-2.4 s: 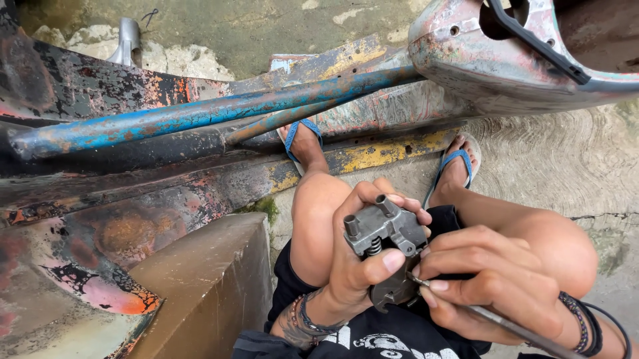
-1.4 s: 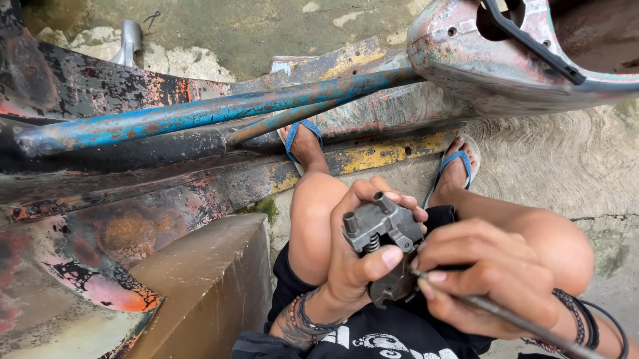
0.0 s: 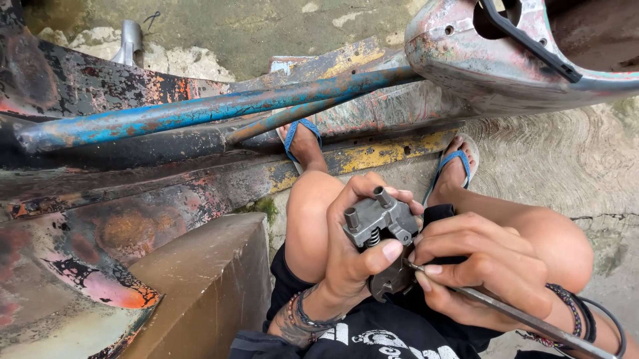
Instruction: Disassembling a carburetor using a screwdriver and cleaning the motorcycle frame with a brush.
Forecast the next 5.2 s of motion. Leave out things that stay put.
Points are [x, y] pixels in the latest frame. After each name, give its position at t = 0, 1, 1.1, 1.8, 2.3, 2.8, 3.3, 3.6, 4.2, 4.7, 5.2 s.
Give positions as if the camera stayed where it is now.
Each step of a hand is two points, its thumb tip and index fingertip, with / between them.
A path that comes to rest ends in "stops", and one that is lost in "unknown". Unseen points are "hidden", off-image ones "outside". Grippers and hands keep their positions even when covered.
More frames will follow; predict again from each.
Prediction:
grey metal carburetor-like assembly with spring and disc: [385, 240] [367, 240] [369, 241] [376, 240] [373, 235] [369, 237] [370, 240] [371, 243] [372, 240] [373, 244] [375, 246]
long metal screwdriver: [511, 311] [490, 307] [484, 310] [525, 301] [516, 290] [503, 291] [484, 299] [488, 300] stops
left hand: [396, 244]/[387, 200] [368, 241]/[371, 200] [373, 243]/[370, 198] [379, 243]/[379, 199] [367, 233]/[379, 186] [366, 236]/[375, 189] [369, 244]/[376, 194] [376, 247]/[382, 194] [378, 244]/[381, 195] [383, 248]/[384, 205] [385, 249]/[386, 205]
right hand: [419, 271]/[441, 274] [405, 274]/[419, 273] [405, 278]/[420, 280] [419, 277]/[429, 274] [433, 278]/[450, 266] [437, 293]/[430, 273] [411, 278]/[425, 271] [408, 277]/[424, 273] [409, 279]/[429, 276] [412, 276]/[434, 278] [414, 275]/[442, 281]

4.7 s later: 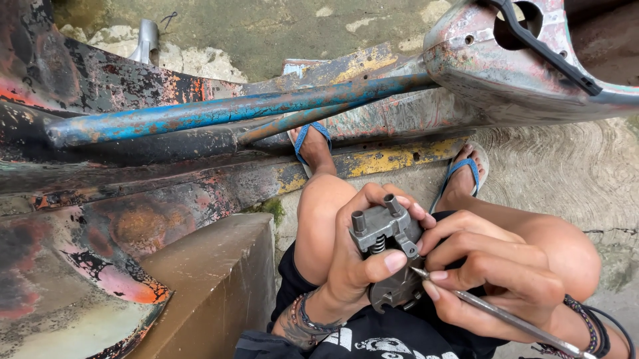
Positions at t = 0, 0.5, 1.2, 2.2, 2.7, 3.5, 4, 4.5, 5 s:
right hand: [427, 284]/[449, 287] [429, 283]/[457, 290] [426, 286]/[443, 286] [422, 295]/[447, 297] [430, 281]/[457, 287] [426, 284]/[456, 289] [430, 278]/[461, 284] [433, 279]/[463, 284] [424, 296]/[449, 299]

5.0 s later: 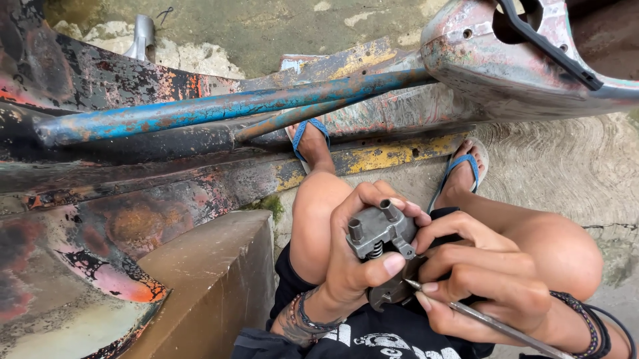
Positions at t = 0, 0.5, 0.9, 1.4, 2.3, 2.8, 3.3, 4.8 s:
long metal screwdriver: [493, 322] [519, 310] [499, 311] [498, 311] [503, 315] [495, 322] [500, 317] [501, 320]
left hand: [399, 256]/[390, 211] [384, 252]/[396, 205] [377, 255]/[385, 205] [381, 255]/[386, 206] [390, 258]/[388, 213] [375, 259]/[376, 209] [383, 259]/[380, 212] [371, 260]/[376, 211]
right hand: [418, 294]/[444, 297] [436, 286]/[454, 284] [429, 283]/[447, 282] [428, 280]/[447, 281] [427, 273]/[459, 283] [415, 293]/[435, 293] [422, 279]/[452, 287] [425, 291]/[443, 289]

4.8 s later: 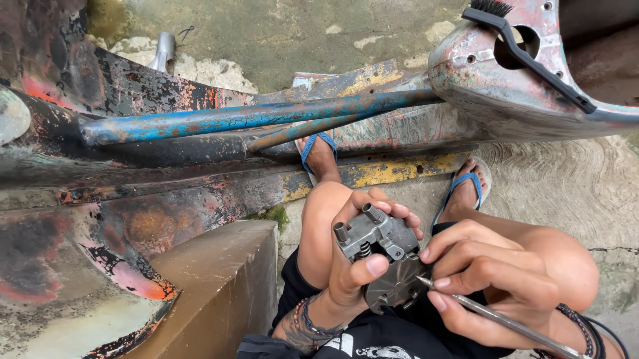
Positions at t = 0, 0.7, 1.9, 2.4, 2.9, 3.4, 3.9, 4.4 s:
long metal screwdriver: [503, 320] [505, 316] [500, 316] [501, 313] [500, 318] [512, 304] [495, 322] [495, 322]
right hand: [431, 292]/[448, 290] [432, 288]/[449, 286] [424, 286]/[445, 287] [428, 277]/[458, 284] [426, 284]/[450, 288] [437, 278]/[460, 280] [418, 293]/[430, 284] [419, 295]/[430, 291]

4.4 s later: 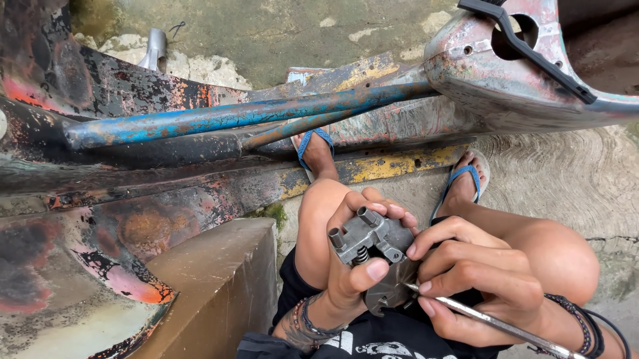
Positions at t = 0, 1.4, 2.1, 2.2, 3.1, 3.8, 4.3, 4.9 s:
long metal screwdriver: [495, 323] [494, 319] [494, 327] [499, 321] [513, 311] [497, 316] [502, 318] [506, 312]
left hand: [381, 261]/[380, 217] [385, 262]/[382, 219] [382, 261]/[378, 218] [387, 258]/[380, 212] [369, 263]/[361, 216] [374, 267]/[358, 221] [372, 269]/[359, 223] [373, 268]/[358, 226]
right hand: [418, 296]/[429, 292] [424, 297]/[442, 296] [418, 298]/[436, 296] [423, 284]/[449, 293] [428, 281]/[449, 281] [419, 282]/[438, 285] [417, 289]/[433, 290] [416, 288]/[434, 290]

